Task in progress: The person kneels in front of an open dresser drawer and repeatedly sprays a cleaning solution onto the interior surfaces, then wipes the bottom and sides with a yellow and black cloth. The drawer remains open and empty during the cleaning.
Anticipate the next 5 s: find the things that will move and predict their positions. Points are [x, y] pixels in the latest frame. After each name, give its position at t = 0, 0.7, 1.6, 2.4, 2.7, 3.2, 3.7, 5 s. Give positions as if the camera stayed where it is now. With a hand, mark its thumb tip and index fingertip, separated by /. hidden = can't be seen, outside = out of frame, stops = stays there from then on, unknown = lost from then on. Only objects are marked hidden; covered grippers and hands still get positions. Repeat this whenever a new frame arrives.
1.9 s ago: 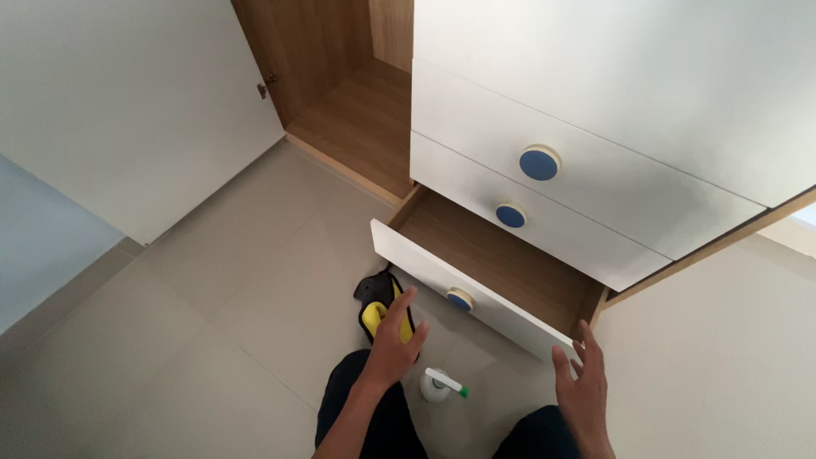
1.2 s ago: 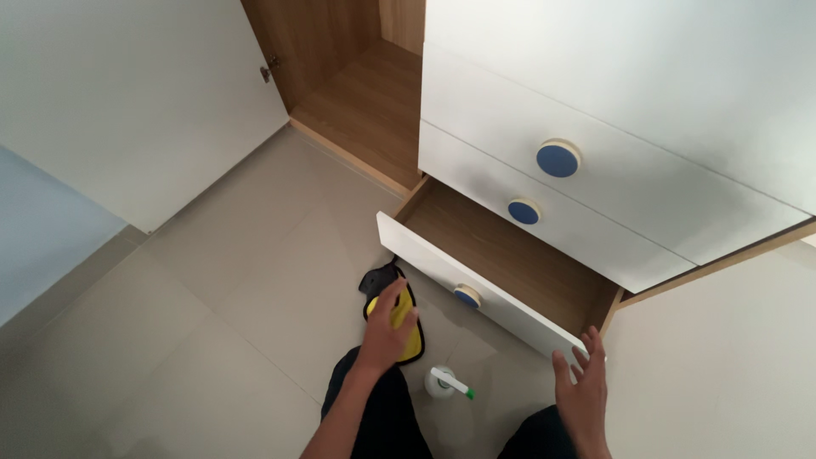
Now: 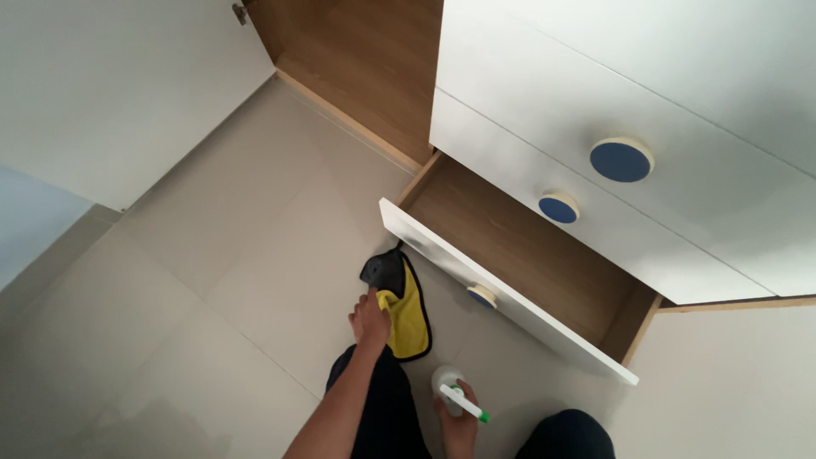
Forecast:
white spray bottle with green nozzle: [451, 389] [461, 366] [567, 401] [324, 336] [284, 338] [304, 335] [357, 344] [332, 383]
yellow and black cloth: [400, 303] [402, 296] [409, 298] [409, 298] [405, 301] [425, 318] [495, 355] [504, 385]
left hand: [384, 312]/[374, 289] [392, 315]/[381, 289] [427, 382]/[421, 348] [321, 343]/[313, 328] [288, 343]/[275, 325] [302, 336]/[293, 326] [357, 342]/[352, 326] [344, 366]/[339, 358]
right hand: [435, 394]/[459, 378] [457, 369]/[465, 354] [566, 409]/[576, 403] [390, 331]/[392, 304] [413, 303]/[404, 287] [438, 314]/[445, 298] [533, 346]/[522, 341] [539, 357]/[514, 340]

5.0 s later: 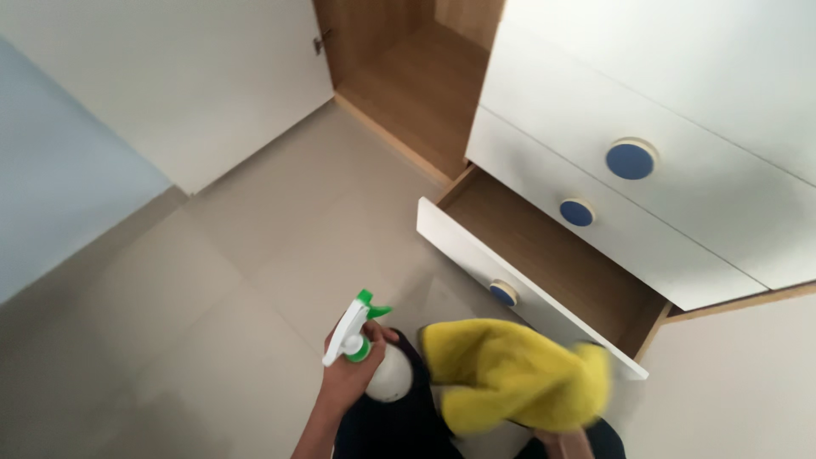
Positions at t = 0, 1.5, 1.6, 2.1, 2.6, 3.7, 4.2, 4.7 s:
white spray bottle with green nozzle: [370, 356] [458, 350] [459, 350] [457, 352] [456, 346] [512, 360] [514, 365] [505, 364]
yellow and black cloth: [516, 374] [537, 347] [538, 352] [534, 363] [533, 363] [603, 421] [634, 432] [646, 414]
wooden drawer with white front and blue knob: [542, 265] [531, 279] [532, 281] [527, 283] [520, 273] stops
left hand: [385, 333]/[381, 326] [476, 336]/[472, 314] [480, 336]/[476, 314] [478, 337]/[470, 320] [478, 332]/[466, 319] [547, 353]/[534, 333] [546, 351]/[532, 347] [543, 363]/[528, 347]
right hand: [547, 344]/[523, 334] [543, 357]/[547, 350] [541, 361]/[545, 353] [534, 372]/[541, 366] [534, 375]/[541, 370] [595, 422]/[619, 410] [629, 425]/[639, 414] [638, 399]/[649, 391]

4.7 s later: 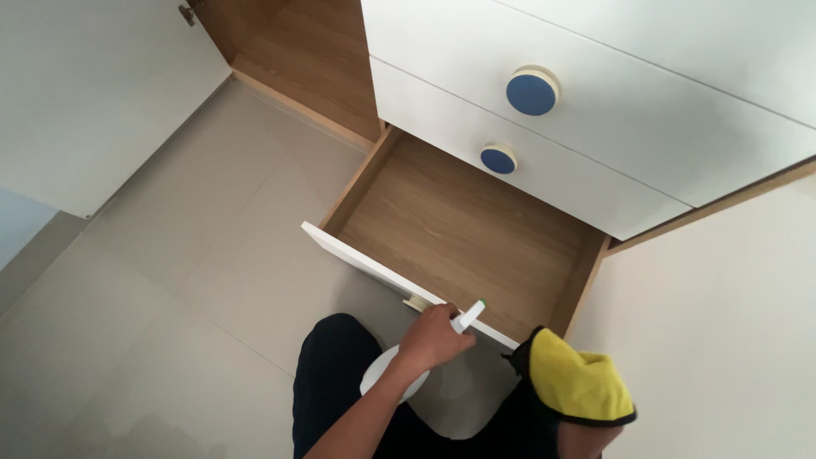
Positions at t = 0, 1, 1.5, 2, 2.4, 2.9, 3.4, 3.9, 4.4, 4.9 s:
white spray bottle with green nozzle: [433, 342] [375, 293] [371, 301] [352, 281] [335, 301] [344, 286] [361, 247] [337, 235] [356, 253] [439, 305]
yellow and black cloth: [575, 380] [484, 246] [476, 257] [431, 248] [441, 214] [424, 236] [433, 236] [437, 204] [459, 241] [502, 275]
left hand: [471, 338]/[459, 321] [393, 291]/[393, 280] [387, 301]/[388, 284] [365, 277]/[366, 259] [343, 297]/[343, 278] [354, 282]/[353, 264] [372, 238]/[367, 225] [347, 229]/[347, 216] [367, 247]/[367, 231] [445, 310]/[445, 292]
right hand: [567, 366]/[580, 356] [469, 263]/[485, 231] [459, 269]/[469, 237] [413, 272]/[411, 241] [426, 215]/[434, 196] [411, 247]/[406, 228] [418, 246]/[419, 222] [421, 191]/[426, 176] [441, 260]/[443, 231] [510, 293]/[492, 266]

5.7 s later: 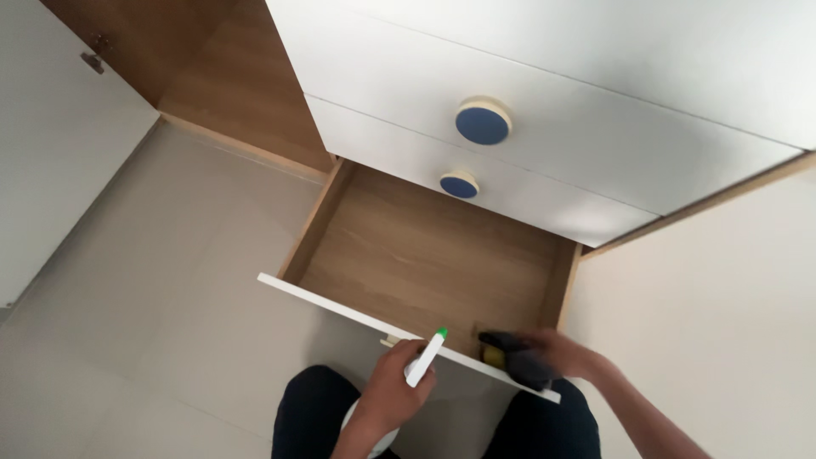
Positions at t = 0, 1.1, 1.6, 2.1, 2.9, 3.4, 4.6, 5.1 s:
white spray bottle with green nozzle: [414, 375] [507, 377] [498, 364] [477, 355] [443, 362] [413, 364] [258, 331] [242, 323]
yellow and black cloth: [515, 358] [593, 379] [558, 296] [542, 349] [549, 280] [522, 359] [339, 284] [303, 242]
left hand: [432, 370]/[428, 344] [535, 371]/[527, 364] [517, 363]/[508, 355] [499, 356]/[492, 347] [464, 360]/[462, 352] [437, 359]/[439, 345] [272, 313]/[273, 300] [252, 309]/[254, 301]
right hand: [531, 354]/[518, 336] [632, 366]/[609, 360] [545, 286]/[551, 262] [537, 360]/[542, 337] [538, 285]/[544, 274] [487, 351]/[492, 361] [318, 289]/[317, 275] [305, 218]/[307, 209]

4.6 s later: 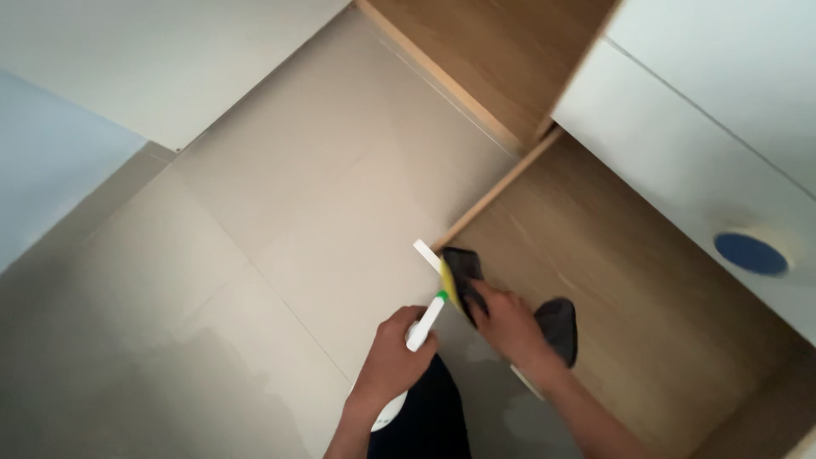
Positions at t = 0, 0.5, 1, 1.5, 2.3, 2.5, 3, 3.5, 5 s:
white spray bottle with green nozzle: [412, 347] [388, 323] [402, 334] [413, 329] [437, 377] [429, 324] [437, 289] [433, 268] [366, 239]
yellow and black cloth: [497, 303] [457, 234] [636, 224] [660, 372] outside [708, 458] [653, 375] [602, 368] [538, 206]
left hand: [434, 333]/[431, 311] [404, 313]/[402, 298] [414, 327]/[418, 303] [425, 331]/[431, 307] [469, 389]/[472, 345] [455, 343]/[463, 310] [472, 286]/[474, 279] [471, 259]/[472, 253] [403, 239]/[409, 239]
right hand: [472, 302]/[470, 282] [469, 207]/[473, 196] [672, 228]/[643, 207] [723, 351]/[677, 311] outside/[760, 433] outside/[731, 429] [731, 406]/[700, 363] [661, 354]/[646, 349] [528, 206]/[554, 190]

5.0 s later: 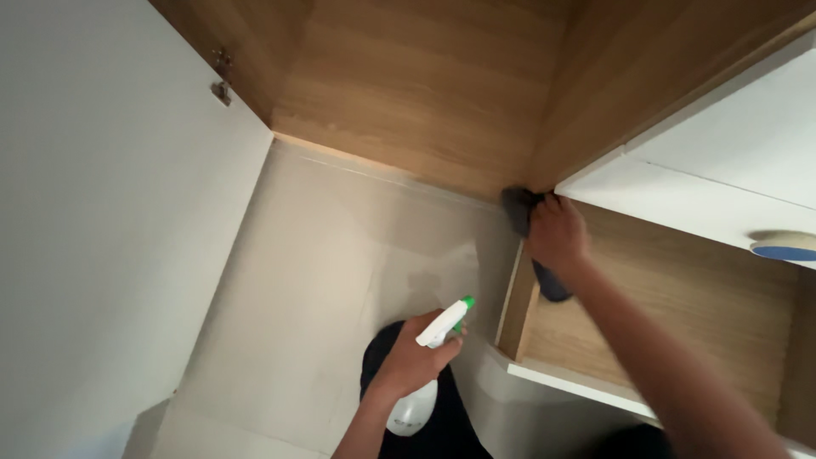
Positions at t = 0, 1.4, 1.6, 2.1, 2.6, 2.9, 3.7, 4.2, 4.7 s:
white spray bottle with green nozzle: [427, 351] [496, 350] [496, 351] [503, 342] [503, 337] [542, 348] [587, 358] [557, 357] [607, 374]
yellow and black cloth: [532, 236] [677, 308] [624, 276] [594, 295] [647, 265] [575, 240] [721, 303] [706, 301] [694, 377]
left hand: [462, 339]/[464, 334] [533, 354]/[533, 346] [530, 355]/[530, 346] [527, 350]/[527, 334] [513, 348]/[512, 320] [550, 355]/[557, 328] [582, 360]/[595, 339] [556, 357]/[563, 341] [619, 387]/[620, 351]
right hand: [524, 239]/[540, 217] [624, 325]/[655, 310] [603, 318]/[621, 291] [568, 330]/[568, 293] [611, 208]/[650, 196] [536, 250]/[552, 221] [692, 264]/[725, 252] [669, 282]/[684, 257] [693, 392]/[690, 399]

